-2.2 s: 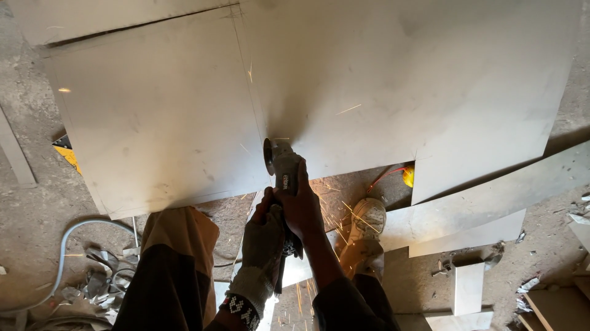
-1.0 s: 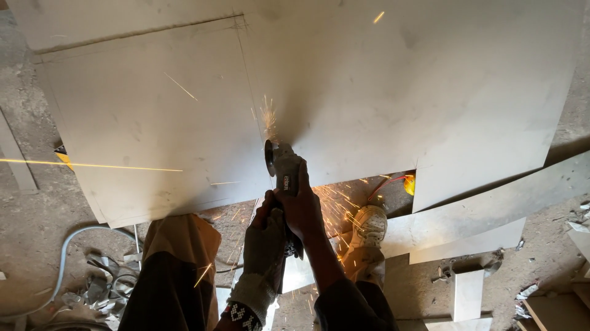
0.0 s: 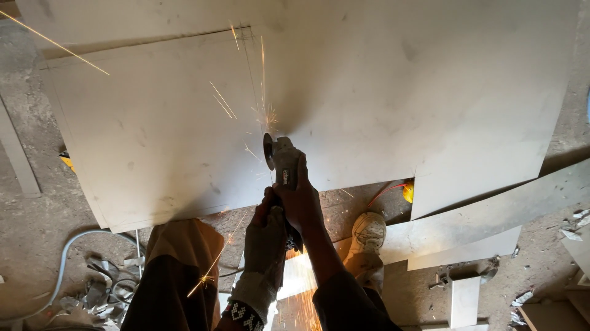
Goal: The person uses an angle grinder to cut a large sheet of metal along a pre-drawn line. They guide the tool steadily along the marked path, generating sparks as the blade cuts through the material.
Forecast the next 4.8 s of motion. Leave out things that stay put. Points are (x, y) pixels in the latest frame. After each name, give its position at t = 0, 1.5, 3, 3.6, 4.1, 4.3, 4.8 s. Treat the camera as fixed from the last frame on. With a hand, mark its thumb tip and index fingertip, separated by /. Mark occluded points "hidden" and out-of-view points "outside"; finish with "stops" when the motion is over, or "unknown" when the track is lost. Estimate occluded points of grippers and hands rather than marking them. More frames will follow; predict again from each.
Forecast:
grey and black angle grinder: (286, 181) (283, 177) (279, 160) (278, 160) (280, 159) (279, 157) (280, 154)
left hand: (276, 213)/(275, 189) (274, 209)/(269, 187) (270, 201)/(265, 177) (270, 200)/(263, 176) (270, 198)/(264, 175) (270, 197)/(264, 174) (278, 194)/(266, 171)
right hand: (277, 187)/(303, 153) (273, 180)/(301, 147) (271, 166)/(300, 130) (270, 163)/(301, 129) (271, 162)/(301, 130) (270, 160)/(301, 128) (267, 154)/(298, 124)

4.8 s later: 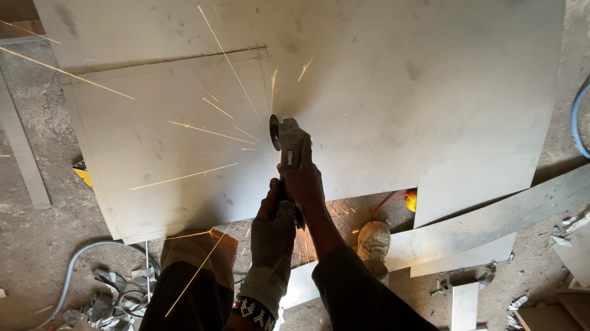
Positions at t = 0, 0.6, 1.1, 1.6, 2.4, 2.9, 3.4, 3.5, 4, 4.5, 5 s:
grey and black angle grinder: (290, 165) (290, 161) (290, 163) (293, 158) (290, 155) (289, 153) (289, 145) (291, 145) (290, 140) stops
left hand: (291, 203)/(278, 181) (290, 205)/(276, 180) (289, 203)/(281, 183) (289, 201)/(280, 178) (287, 201)/(278, 177) (287, 201)/(276, 175) (287, 197)/(277, 170) (287, 197)/(277, 169) (289, 193)/(280, 166) stops
right hand: (278, 164)/(306, 136) (277, 163)/(307, 134) (279, 164)/(307, 136) (279, 161)/(309, 131) (278, 156)/(307, 125) (281, 155)/(308, 123) (282, 149)/(309, 116) (281, 148)/(308, 115) (283, 144)/(310, 113) (282, 144)/(309, 113) (281, 139)/(308, 106)

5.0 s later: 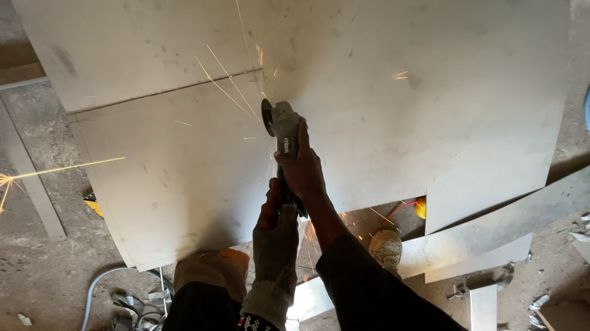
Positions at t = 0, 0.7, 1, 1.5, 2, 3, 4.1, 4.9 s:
grey and black angle grinder: (288, 153) (288, 150) (288, 147) (288, 145) (285, 141) (284, 135) (283, 133) (282, 130)
right hand: (280, 154)/(305, 117) (279, 152)/(306, 116) (279, 148)/(306, 113) (280, 147)/(305, 112) (278, 145)/(303, 107) (277, 138)/(302, 99) (275, 135)/(301, 97) (275, 132)/(300, 93)

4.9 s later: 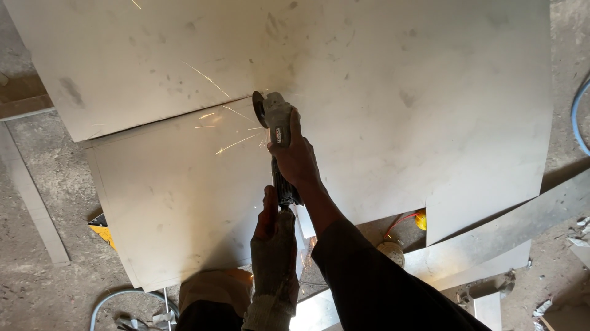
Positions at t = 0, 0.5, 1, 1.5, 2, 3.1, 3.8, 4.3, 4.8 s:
grey and black angle grinder: (280, 144) (280, 144) (281, 141) (282, 141) (282, 140) (356, 259) outside outside outside
small square metal sheet piece: (189, 193) (189, 193) (189, 193) (189, 193) (189, 193) (185, 191) (33, 309) (53, 330) (40, 330)
left hand: (287, 215)/(271, 191) (286, 213)/(270, 189) (282, 210)/(269, 192) (279, 207)/(269, 195) (276, 205)/(271, 200) (271, 255)/(265, 247) outside/(131, 327) outside/(159, 317) (155, 325)/(158, 306)
right hand: (273, 146)/(296, 108) (273, 146)/(297, 108) (272, 140)/(300, 107) (272, 139)/(304, 109) (271, 133)/(305, 109) (348, 263)/(353, 229) outside/(287, 286) outside/(218, 319) outside/(195, 305)

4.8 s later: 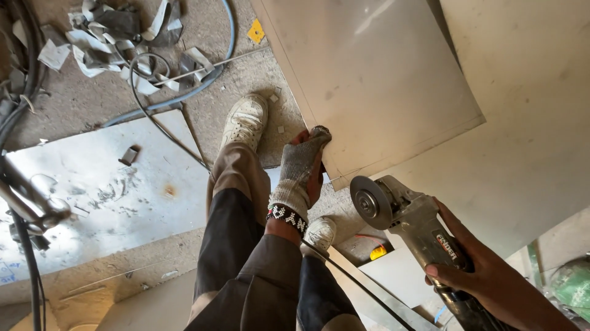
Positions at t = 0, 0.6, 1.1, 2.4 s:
grey and black angle grinder: (431, 246) (420, 239) (420, 239) (415, 230)
small square metal sheet piece: (369, 69) (364, 67) (362, 70) (352, 58)
left hand: (320, 146)/(330, 140) (323, 134)/(317, 139) stops
right hand: (427, 265)/(432, 198) (416, 257)/(425, 192) (415, 255)/(424, 191) (405, 248)/(417, 182)

